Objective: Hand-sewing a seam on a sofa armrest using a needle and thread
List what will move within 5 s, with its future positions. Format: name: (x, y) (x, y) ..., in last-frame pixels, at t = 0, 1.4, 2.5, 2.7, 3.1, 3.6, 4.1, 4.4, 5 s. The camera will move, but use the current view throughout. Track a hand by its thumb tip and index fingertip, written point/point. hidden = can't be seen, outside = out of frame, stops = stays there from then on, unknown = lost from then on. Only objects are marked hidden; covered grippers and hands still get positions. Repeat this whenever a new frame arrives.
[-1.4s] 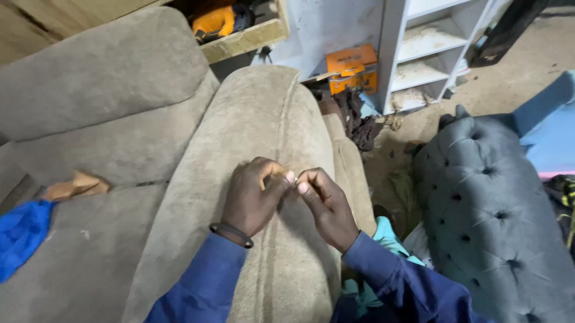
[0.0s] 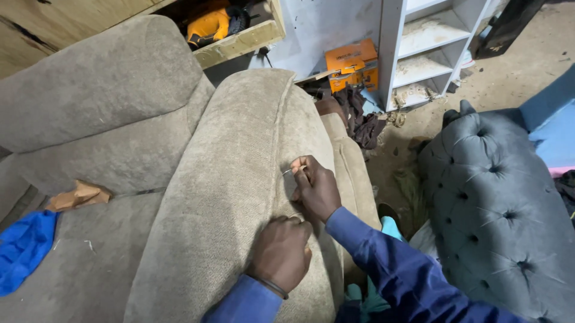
curved sewing needle with thread: (289, 170) (283, 174) (279, 168) (277, 171) (280, 177) (286, 188) (370, 125) (392, 148) (291, 179)
left hand: (306, 247)/(303, 242) (273, 202)/(272, 185) (273, 191)/(278, 187) (277, 191)/(279, 186) (281, 196)/(277, 188) (275, 184)/(272, 194) (310, 231)/(300, 226) (303, 233)/(284, 249) (282, 236)/(272, 252)
right hand: (295, 168)/(294, 171) (290, 168)/(286, 170) (285, 162)/(287, 166) (283, 170)/(286, 172) (284, 199)/(280, 192) (290, 197)/(284, 200) (385, 129)/(379, 132) (394, 147)/(394, 150) (304, 172)/(300, 177)

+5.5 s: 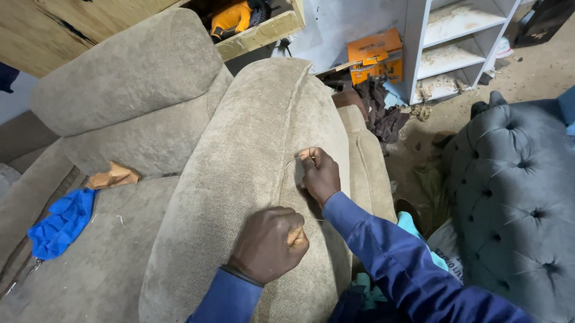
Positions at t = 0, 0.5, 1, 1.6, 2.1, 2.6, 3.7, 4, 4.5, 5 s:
left hand: (297, 235)/(285, 241) (296, 237)/(286, 242) (296, 237)/(285, 241) (299, 236)/(286, 241) (270, 180)/(264, 165) (281, 179)/(270, 158) (267, 162)/(272, 148) (273, 166)/(270, 147) (268, 161)/(272, 148) (267, 160)/(274, 148)
right hand: (304, 157)/(301, 162) (299, 157)/(295, 162) (304, 158)/(300, 162) (298, 158)/(293, 163) (301, 158)/(297, 161) (298, 156)/(295, 159) (290, 159)/(290, 162) (292, 155)/(292, 156) (294, 157)/(299, 155) (295, 164)/(296, 160)

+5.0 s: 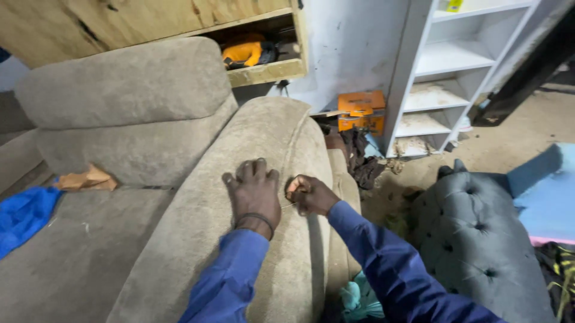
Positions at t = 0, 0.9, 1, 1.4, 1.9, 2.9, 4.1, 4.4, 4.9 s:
left hand: (268, 189)/(274, 178) (273, 201)/(259, 166) (275, 199)/(258, 159) (266, 193)/(259, 155) (265, 193)/(259, 155) (269, 189)/(259, 155) (263, 187)/(259, 155) stops
right hand: (289, 195)/(289, 192) (301, 190)/(309, 194) (299, 190)/(307, 195) (303, 189)/(309, 194) (303, 189)/(310, 194) (293, 188)/(300, 192) stops

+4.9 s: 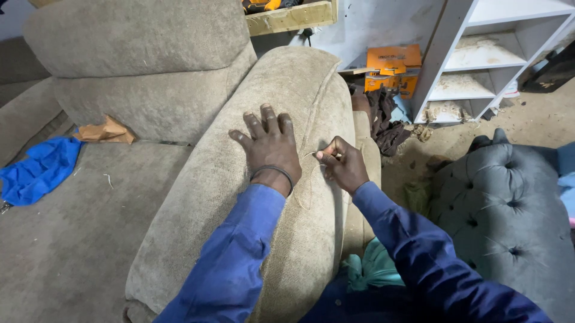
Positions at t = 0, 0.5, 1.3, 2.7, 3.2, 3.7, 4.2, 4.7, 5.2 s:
curved sewing needle with thread: (309, 154) (314, 160) (312, 158) hidden (323, 170) (390, 134) (307, 170) (347, 153) (349, 185)
left hand: (284, 155)/(281, 118) (295, 172)/(303, 148) (288, 177)/(295, 167) (302, 189)/(297, 185) (308, 161)/(309, 166) (321, 190)/(308, 202) (303, 170)/(300, 187) (321, 186)/(317, 196) (326, 227)/(316, 231)
right hand: (317, 153)/(322, 156) (319, 166)/(320, 155) (326, 165)/(326, 164) (305, 203)/(303, 184) (340, 161)/(329, 171) (403, 128)/(401, 136) (311, 173)/(300, 180) (362, 151)/(363, 161) (348, 191)/(349, 197)

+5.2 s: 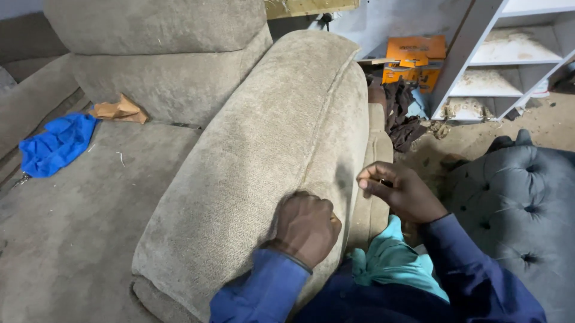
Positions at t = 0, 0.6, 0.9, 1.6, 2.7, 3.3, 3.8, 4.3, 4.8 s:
curved sewing needle with thread: (361, 177) (318, 153) (318, 146) (316, 151) (320, 151) stops
left hand: (335, 218)/(324, 221) (335, 218)/(330, 220) (339, 221)/(334, 224) (339, 219)/(336, 224) (337, 198)/(319, 179) (344, 209)/(320, 181) (344, 216)/(318, 182) (342, 208)/(316, 176) (347, 214)/(318, 176)
right hand: (360, 182)/(361, 188) (328, 143)/(325, 148) (325, 138)/(323, 143) (321, 148)/(323, 159) (322, 150)/(332, 150) (324, 159)/(329, 155) (329, 154)/(324, 151) (332, 156)/(330, 147) (330, 139)/(336, 140)

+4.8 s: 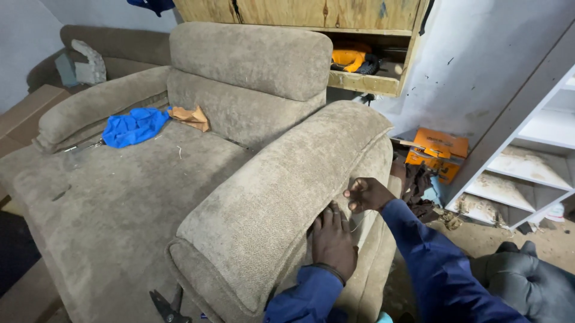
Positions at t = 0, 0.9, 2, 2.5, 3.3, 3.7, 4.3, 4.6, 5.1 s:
curved sewing needle with thread: (345, 193) (348, 192) hidden (358, 177) (348, 201) (368, 182) (393, 183) (372, 191) (343, 203)
left hand: (356, 248)/(341, 210) (336, 199)/(337, 197) (343, 214)/(341, 206) (348, 194)/(353, 195) (346, 202)/(328, 217) (346, 199)/(332, 215) (345, 221)/(334, 236) (350, 234)/(335, 242) (348, 259)/(340, 263)
right hand: (355, 188)/(360, 190) (356, 188)/(356, 191) (332, 217)/(345, 227) (375, 180)/(361, 191) (345, 208)/(331, 211) (375, 183)/(366, 196) (403, 181)/(395, 189) (386, 204)/(396, 193) (356, 196)/(355, 200)

